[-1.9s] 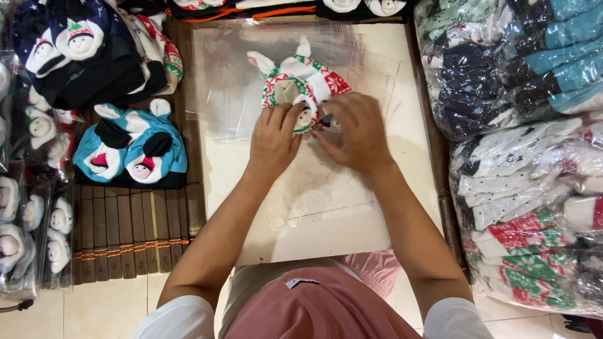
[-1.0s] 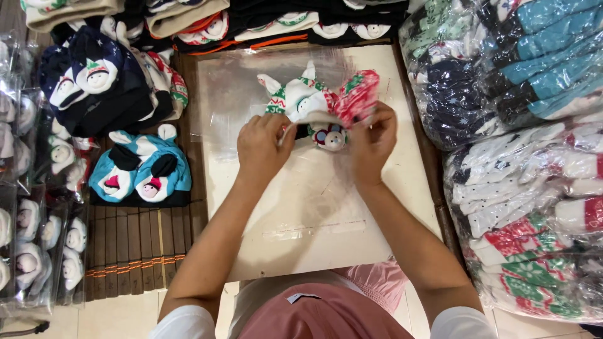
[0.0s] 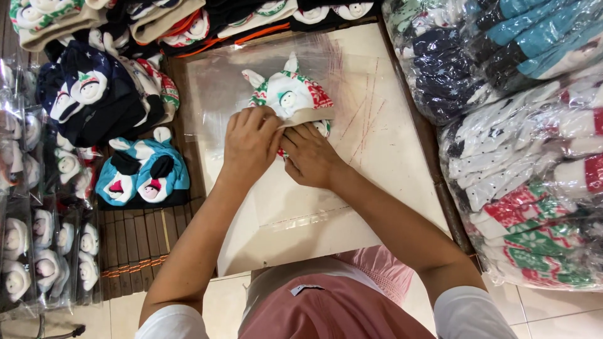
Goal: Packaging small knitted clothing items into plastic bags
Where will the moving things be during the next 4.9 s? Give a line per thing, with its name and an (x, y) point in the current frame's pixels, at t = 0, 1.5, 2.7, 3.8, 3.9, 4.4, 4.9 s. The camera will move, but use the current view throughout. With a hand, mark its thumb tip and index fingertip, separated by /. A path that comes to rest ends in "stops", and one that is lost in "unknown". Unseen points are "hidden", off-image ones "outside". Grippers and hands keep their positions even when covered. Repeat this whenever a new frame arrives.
red, green and white snowman hat: (292, 97) (280, 104) (274, 103) (275, 105) (274, 105) (274, 105) (281, 110)
red patterned bootie with snowman face: (287, 139) (275, 147) (270, 148) (270, 147) (270, 147) (268, 150) (279, 158)
red patterned bootie with animal face: (321, 128) hidden (301, 136) hidden hidden (301, 139) (304, 144)
left hand: (283, 127)/(277, 125) (270, 143)/(267, 136) (267, 150)/(261, 133) (258, 144)/(256, 140) (255, 143)/(252, 141) (255, 134)/(239, 134) (268, 145)/(242, 122)
right hand: (285, 160)/(279, 143) (282, 151)/(292, 148) (306, 140)/(307, 123) (275, 147)/(285, 142) (283, 143)/(290, 136) (301, 119)/(323, 111) (297, 125)/(319, 97)

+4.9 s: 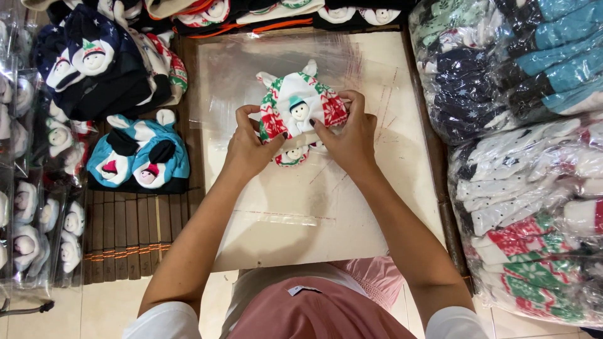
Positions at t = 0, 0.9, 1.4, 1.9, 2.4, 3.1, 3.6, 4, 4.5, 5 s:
red, green and white snowman hat: (300, 106) (311, 94) (359, 62) (368, 61) (364, 65) (380, 54) (389, 53) (363, 80) (314, 185) (327, 172)
red patterned bootie with snowman face: (291, 154) (321, 137) (357, 109) (362, 109) (359, 111) (374, 104) (382, 101) (380, 130) hidden hidden
red patterned bootie with animal face: (318, 144) hidden hidden hidden hidden hidden hidden hidden (358, 193) (368, 185)
clear plastic bag: (285, 162) (284, 166) (279, 126) (293, 124) (287, 134) (278, 104) (280, 99) (272, 99) (267, 106) (266, 109)
left hand: (281, 140)/(257, 113) (280, 210)/(283, 164) (268, 184)/(271, 177) (275, 182)/(281, 167) (271, 186)/(275, 178) (284, 154)/(278, 130) (276, 159)/(280, 150) (273, 154)/(274, 136) (277, 162)/(269, 132) (263, 159)/(264, 133)
right hand: (314, 124)/(340, 98) (324, 125)/(327, 116) (370, 90)/(372, 90) (381, 88)/(381, 90) (374, 91)/(376, 91) (392, 85)/(392, 89) (405, 82)/(402, 87) (395, 102)/(390, 105) (348, 191)/(342, 181) (362, 181)/(355, 167)

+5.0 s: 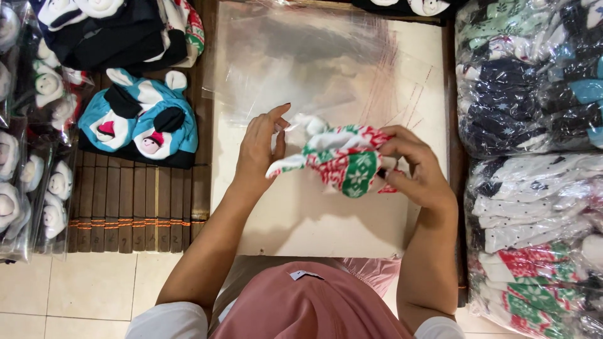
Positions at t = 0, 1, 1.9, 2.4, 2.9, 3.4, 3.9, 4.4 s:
red, green and white snowman hat: (346, 160) (355, 135) (319, 112) (344, 96) (340, 97) (339, 92) (324, 113) (354, 90)
red patterned bootie with animal face: (387, 181) (386, 169) hidden hidden hidden hidden (337, 157) (360, 141)
clear plastic bag: (297, 80) (297, 81) (310, 76) (322, 54) (324, 55) (321, 54) (323, 64) (340, 58)
left hand: (279, 134)/(288, 106) (276, 131)/(277, 100) (317, 129)/(330, 118) (350, 147)/(356, 136) (353, 145)/(353, 114) (324, 120)/(302, 79) (337, 136)/(330, 98) (333, 137)/(340, 109)
right hand: (382, 175)/(376, 160) (382, 153)/(384, 143) (341, 147)/(344, 133) (365, 133)/(362, 119) (368, 132)/(358, 120) (374, 125)/(365, 123) (350, 135)/(348, 130) (384, 113)/(376, 106)

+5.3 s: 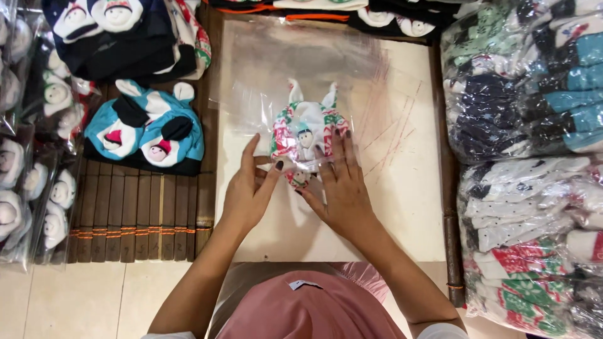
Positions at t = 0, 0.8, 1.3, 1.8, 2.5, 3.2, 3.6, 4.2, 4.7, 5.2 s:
red, green and white snowman hat: (308, 135) (314, 137) (313, 138) (317, 147) (319, 142) (318, 143) (319, 144) (325, 146) (324, 145) (313, 142)
red patterned bootie with snowman face: (298, 177) (299, 178) (297, 181) (302, 191) (302, 191) (302, 191) (302, 191) (306, 193) (307, 193) (300, 188)
clear plastic bag: (308, 118) (312, 118) (309, 118) (310, 129) (313, 128) (310, 129) (311, 132) (317, 134) (316, 133) (312, 126)
left hand: (277, 164)/(258, 135) (293, 174)/(295, 151) (289, 176)/(291, 152) (325, 160)/(343, 140) (340, 180)/(341, 133) (338, 173)/(337, 130) (339, 179)/(338, 131) (336, 163)/(342, 133) (341, 166)/(342, 135) (279, 111)/(286, 88)
right hand: (300, 186)/(315, 148) (316, 184)/(297, 165) (326, 207)/(313, 194) (348, 192)/(361, 173) (353, 179)/(360, 176) (350, 188)/(353, 186) (352, 186)/(351, 182) (325, 196)/(324, 192) (326, 204)/(328, 195) (355, 179)/(348, 123)

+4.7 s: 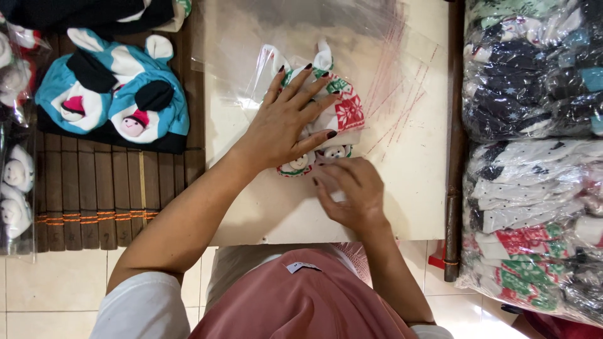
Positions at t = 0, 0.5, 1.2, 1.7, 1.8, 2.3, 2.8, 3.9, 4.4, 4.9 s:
red, green and white snowman hat: (318, 109) (306, 105) (344, 65) (335, 59) (331, 52) (330, 49) (340, 46) (315, 108) (308, 96) (297, 67)
red patterned bootie with snowman face: (297, 164) (289, 158) (338, 123) (315, 108) (307, 101) (305, 100) (310, 95) (289, 157) (283, 145) (279, 119)
red patterned bootie with animal face: (334, 151) (329, 150) (371, 111) (351, 113) (344, 108) (344, 106) (352, 108) (331, 158) (327, 141) (321, 113)
clear plastic bag: (309, 94) (305, 86) (338, 54) (333, 52) (330, 46) (330, 44) (342, 38) (315, 97) (306, 84) (296, 59)
left hand: (336, 134)/(339, 98) (266, 65)/(275, 35) (292, 86)/(283, 35) (295, 112)/(297, 53) (287, 100)/(291, 43) (278, 103)/(290, 40) (277, 87)/(286, 23) (262, 168)/(265, 131) (286, 162)/(303, 138) (283, 159)/(291, 135)
right hand: (318, 177)/(321, 167) (350, 150)/(348, 84) (392, 79)/(395, 63) (375, 90)/(383, 65) (370, 94)/(378, 63) (375, 97)/(379, 62) (399, 89)/(399, 63) (347, 169)/(362, 161) (284, 190)/(295, 152) (280, 165)/(288, 128)

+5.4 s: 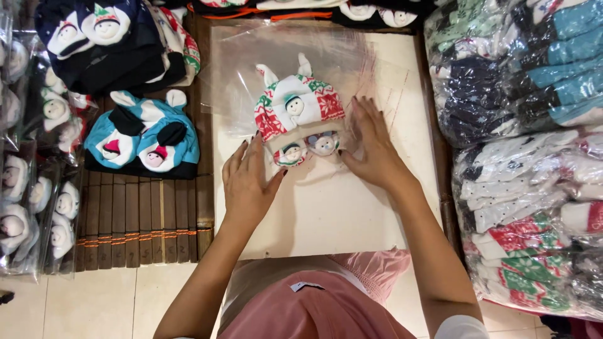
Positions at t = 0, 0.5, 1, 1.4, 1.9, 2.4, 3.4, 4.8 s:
red, green and white snowman hat: (298, 108) (300, 111) (304, 112) (306, 100) (307, 90) (307, 132) stops
red patterned bootie with snowman face: (290, 153) (289, 150) (294, 153) (290, 94) (287, 105) (297, 173) stops
red patterned bootie with animal face: (323, 144) (323, 148) (328, 149) (341, 100) (331, 105) (327, 170) stops
clear plastic bag: (297, 102) (300, 109) (305, 110) (312, 94) (311, 104) (312, 160) stops
left hand: (282, 173)/(259, 136) (266, 160)/(265, 140) (264, 155)/(266, 133) (240, 97)/(248, 66) (249, 131)/(255, 135) (262, 210)/(272, 189) (315, 167)/(306, 122) (255, 183)/(257, 176)
right hand: (345, 157)/(351, 103) (345, 138)/(345, 131) (359, 138)/(357, 127) (388, 91)/(382, 87) (397, 116)/(391, 116) (398, 202)/(392, 176) (318, 154)/(326, 117) (367, 174)/(362, 170)

